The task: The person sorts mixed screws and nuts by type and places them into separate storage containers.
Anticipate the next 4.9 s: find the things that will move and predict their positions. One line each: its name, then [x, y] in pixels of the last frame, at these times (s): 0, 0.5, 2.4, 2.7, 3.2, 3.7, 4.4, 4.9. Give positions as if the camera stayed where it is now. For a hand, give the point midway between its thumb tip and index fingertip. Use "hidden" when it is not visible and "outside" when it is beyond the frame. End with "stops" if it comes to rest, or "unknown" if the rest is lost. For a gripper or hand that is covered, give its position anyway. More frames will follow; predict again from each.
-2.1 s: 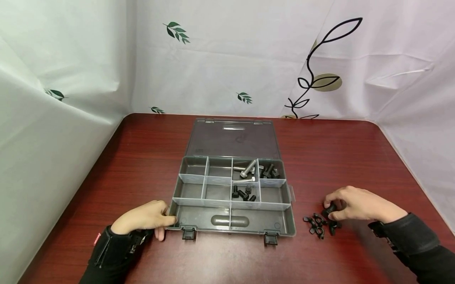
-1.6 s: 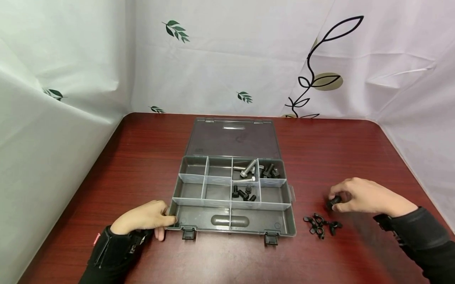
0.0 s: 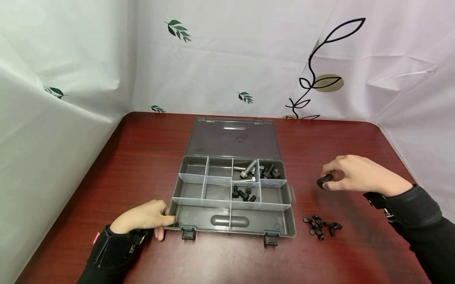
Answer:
large black bolt: [325, 181] [302, 167] [271, 160] [271, 170] stops
right hand: [328, 185] [305, 172] [272, 161] [274, 156] [280, 154] [294, 154] [314, 167] [326, 182]

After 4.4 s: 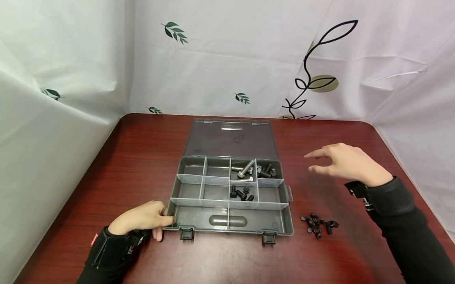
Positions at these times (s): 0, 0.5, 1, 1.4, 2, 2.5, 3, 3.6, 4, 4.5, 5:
bunch of short black bolts: [331, 226] [331, 226] [331, 226] [331, 226] [331, 226] [331, 227] [331, 227] [330, 226] [333, 221] [338, 208] [334, 201]
right hand: [310, 166] [322, 181] [326, 192] [329, 208] [336, 227] [337, 231] [339, 229] [339, 229] [343, 221] [345, 210] [341, 201]

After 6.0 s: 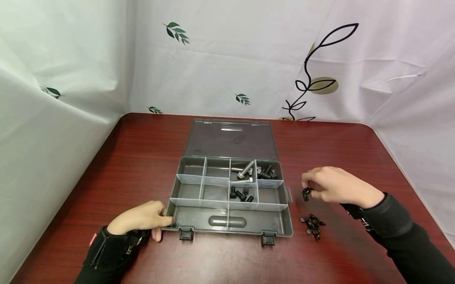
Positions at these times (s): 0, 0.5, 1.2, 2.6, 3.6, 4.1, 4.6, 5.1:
bunch of short black bolts: [306, 193] [296, 190] [282, 188] [273, 200] stops
right hand: [313, 193] [302, 189] [288, 187] [275, 187] [292, 187] [307, 194] [314, 200] [318, 209]

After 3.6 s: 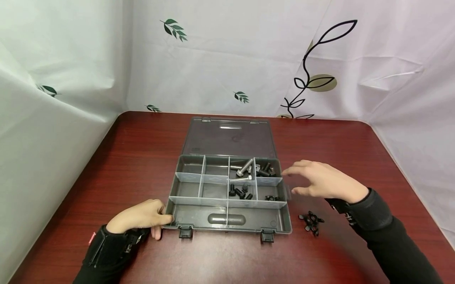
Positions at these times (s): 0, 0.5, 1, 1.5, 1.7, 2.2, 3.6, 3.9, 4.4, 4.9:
bunch of small black screws: [314, 218] [314, 218] [314, 218] [314, 218] [314, 218] [314, 218] [315, 219] [316, 219] [319, 219] [325, 217]
right hand: [291, 185] [306, 191] [313, 197] [317, 206] [318, 211] [319, 221] [318, 225] [320, 226] [323, 225] [327, 220]

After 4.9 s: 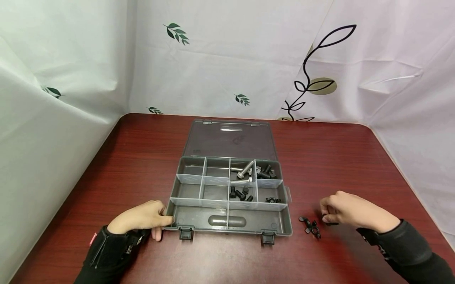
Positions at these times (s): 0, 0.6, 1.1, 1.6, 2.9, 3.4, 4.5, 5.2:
bunch of small black screws: [326, 219] [326, 213] [323, 209] [315, 204] [297, 193] [291, 189] [275, 182] [272, 196]
right hand: [328, 222] [329, 218] [326, 212] [319, 206] [300, 194] [294, 191] [279, 184] [271, 179]

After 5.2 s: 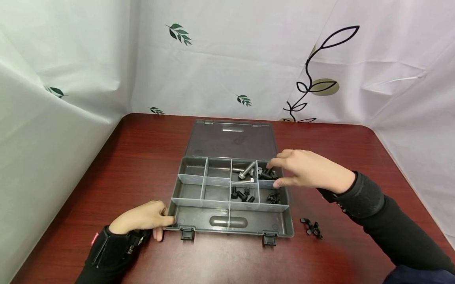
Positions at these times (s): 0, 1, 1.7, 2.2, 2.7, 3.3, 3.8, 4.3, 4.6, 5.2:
right hand: [273, 180] [291, 181] [304, 182] [312, 185] [317, 192] [314, 203] [311, 214] [310, 219] [308, 224] [306, 228]

